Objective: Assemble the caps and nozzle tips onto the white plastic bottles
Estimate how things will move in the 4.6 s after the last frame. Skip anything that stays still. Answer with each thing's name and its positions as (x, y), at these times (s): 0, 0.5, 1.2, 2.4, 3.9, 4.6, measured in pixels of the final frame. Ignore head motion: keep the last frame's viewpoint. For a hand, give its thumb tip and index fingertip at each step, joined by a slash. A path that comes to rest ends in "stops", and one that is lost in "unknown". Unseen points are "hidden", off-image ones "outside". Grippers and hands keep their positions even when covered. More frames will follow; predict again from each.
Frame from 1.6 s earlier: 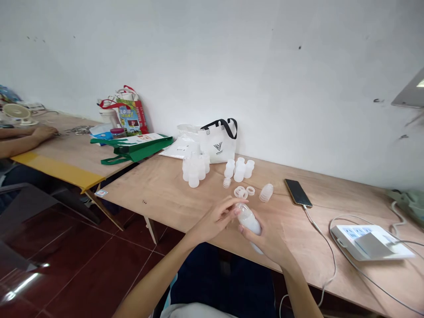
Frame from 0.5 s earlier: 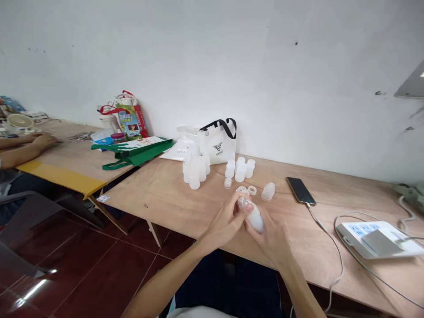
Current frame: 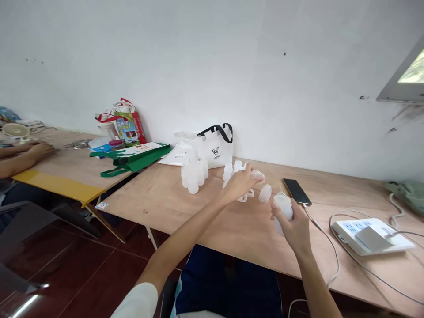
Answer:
white plastic bottle: (283, 213) (283, 215) (260, 223) (265, 219) (259, 223) (253, 218)
clear dome cap: (258, 177) (270, 189) stops
white screw ring: (280, 200) (279, 203) (254, 217) (257, 210) (251, 214) (237, 208)
clear nozzle tip: (278, 193) (276, 197) (249, 213) (227, 177) (225, 182) (225, 182)
left hand: (261, 178)/(254, 172) (267, 186)/(264, 177) (251, 216)/(255, 216) (230, 171)/(232, 171) (255, 220)/(265, 210) (247, 200)/(235, 212)
right hand: (271, 205)/(275, 207) (272, 207)/(276, 209) (256, 224)/(257, 221) (253, 216)/(257, 216) (247, 226)/(252, 203) (247, 218)/(253, 204)

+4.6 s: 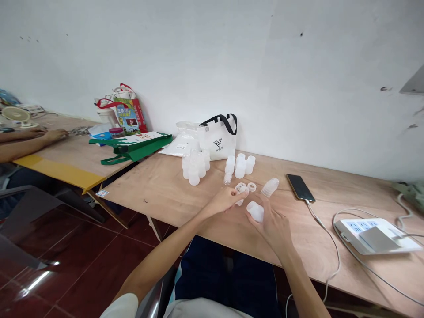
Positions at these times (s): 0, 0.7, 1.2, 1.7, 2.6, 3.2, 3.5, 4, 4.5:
white plastic bottle: (256, 212) (266, 166) (252, 169) stops
white plastic bottle: (193, 172) (193, 172) (192, 172) (192, 172) (247, 217) (244, 222) (247, 222) (246, 222) (251, 222)
clear dome cap: hidden hidden hidden hidden (237, 193) (234, 204) (236, 203) (234, 207) (236, 203)
left hand: (249, 193)/(236, 205) (233, 200)/(234, 186) (195, 177)/(192, 169) (196, 175)/(186, 164) (241, 198)/(246, 189) (245, 209)/(234, 205) (245, 208)/(242, 205) (244, 208)/(247, 206) (244, 203)/(245, 200)
right hand: (248, 211)/(255, 197) (265, 163)/(269, 159) (252, 170)/(256, 164) (255, 165)/(257, 156) (243, 219)/(242, 202) (235, 221)/(235, 217) (235, 218)/(235, 216) (234, 220)/(233, 211) (239, 218)/(240, 218)

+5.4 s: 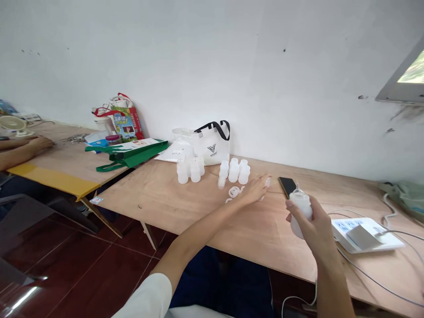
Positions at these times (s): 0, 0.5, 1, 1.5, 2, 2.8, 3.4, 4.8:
white plastic bottle: (300, 213) (263, 220) (247, 223) (250, 219) (256, 223) (261, 222) stops
white screw ring: (299, 197) (257, 213) (243, 217) (244, 213) (249, 211) (254, 212) stops
clear nozzle tip: (297, 190) (253, 209) (239, 213) (239, 209) (243, 206) (224, 173) stops
left hand: (268, 186)/(273, 177) (254, 208)/(255, 208) (240, 214)/(240, 215) (239, 207)/(240, 209) (243, 200)/(244, 204) (227, 168)/(228, 171) (226, 174)/(227, 177) (228, 176)/(228, 173)
right hand: (288, 201)/(291, 201) (255, 218)/(256, 215) (246, 223)/(247, 220) (242, 219)/(242, 213) (245, 218)/(244, 213) (250, 218)/(254, 222) stops

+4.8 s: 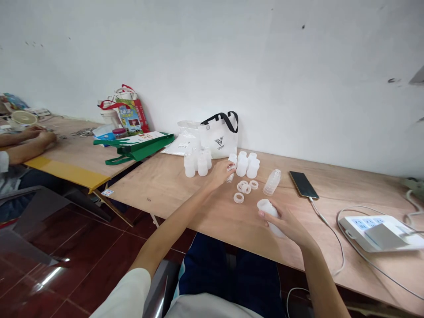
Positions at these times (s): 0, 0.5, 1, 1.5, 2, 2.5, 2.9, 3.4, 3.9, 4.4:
white plastic bottle: (271, 217) (271, 217) (269, 217) (269, 218) (261, 220) (250, 222) (251, 220) (256, 209) (288, 204) (293, 154)
white screw ring: (264, 205) (263, 206) (262, 205) (262, 207) (253, 211) (244, 213) (245, 211) (248, 200) (240, 202) (239, 205)
left hand: (235, 169)/(235, 167) (234, 172)/(233, 168) (234, 171)/(232, 167) (234, 172)/(231, 168) (260, 219)/(269, 207) (250, 212)/(243, 221) (256, 215)/(246, 215) (255, 195)/(247, 205) (244, 204)/(247, 193) (246, 212)/(247, 207)
right hand: (259, 211)/(263, 214) (258, 211)/(262, 214) (258, 212)/(261, 214) (257, 212)/(259, 213) (248, 223)/(254, 190) (242, 228)/(243, 197) (244, 222)/(247, 194) (266, 212)/(253, 190) (284, 199)/(294, 193) (296, 157)/(305, 150)

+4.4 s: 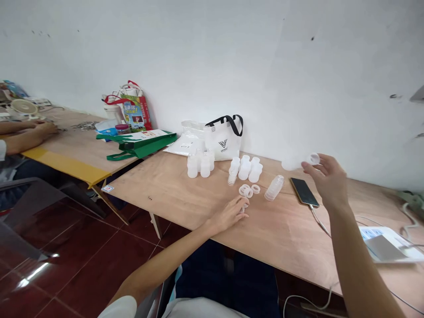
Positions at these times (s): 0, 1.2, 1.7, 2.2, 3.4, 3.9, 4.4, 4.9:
white plastic bottle: (298, 161) (266, 170) stops
white plastic bottle: (192, 164) (197, 162) (192, 157) hidden (260, 215) (257, 227) (255, 227) (247, 225)
clear dome cap: hidden hidden hidden hidden (256, 196) (246, 207) (244, 207) (236, 205)
left hand: (248, 216)/(249, 211) (205, 171)/(201, 163) (197, 166)/(190, 158) unknown
right hand: (301, 164)/(310, 157) (284, 166)/(284, 157) (292, 188)/(290, 182) (261, 212)/(258, 200) (250, 213)/(253, 205) (244, 222)/(243, 215) (244, 223)/(242, 219) (237, 222)/(237, 212)

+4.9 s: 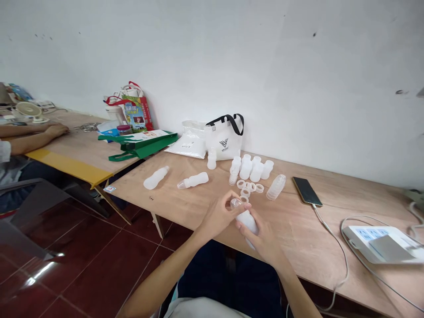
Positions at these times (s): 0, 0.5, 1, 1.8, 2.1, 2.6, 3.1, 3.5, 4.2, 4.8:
white plastic bottle: (248, 225) (253, 225) (255, 217) (264, 219) (285, 209) (317, 211) (314, 214) (312, 213) (270, 216) (281, 220)
clear dome cap: (237, 205) (245, 202) (243, 202) (248, 202) (272, 192) (267, 165) (284, 177) stops
clear nozzle tip: hidden hidden hidden hidden hidden (305, 192) (304, 192) (301, 193) (259, 203) (245, 179)
left hand: (250, 207)/(245, 204) (252, 212)/(248, 197) (254, 209)/(248, 196) (259, 210)/(252, 193) (285, 199)/(278, 185) (276, 168)/(268, 158) (287, 184)/(287, 170) (283, 180)/(282, 172) (261, 205)/(265, 204) (252, 176)/(247, 176)
right hand: (238, 222)/(238, 212) (242, 218)/(241, 210) (244, 218)/(245, 211) (251, 220)/(250, 207) (275, 209)/(273, 198) (303, 205)/(307, 199) (303, 205)/(305, 201) (300, 206)/(300, 201) (267, 217)/(266, 211) (273, 214)/(270, 210)

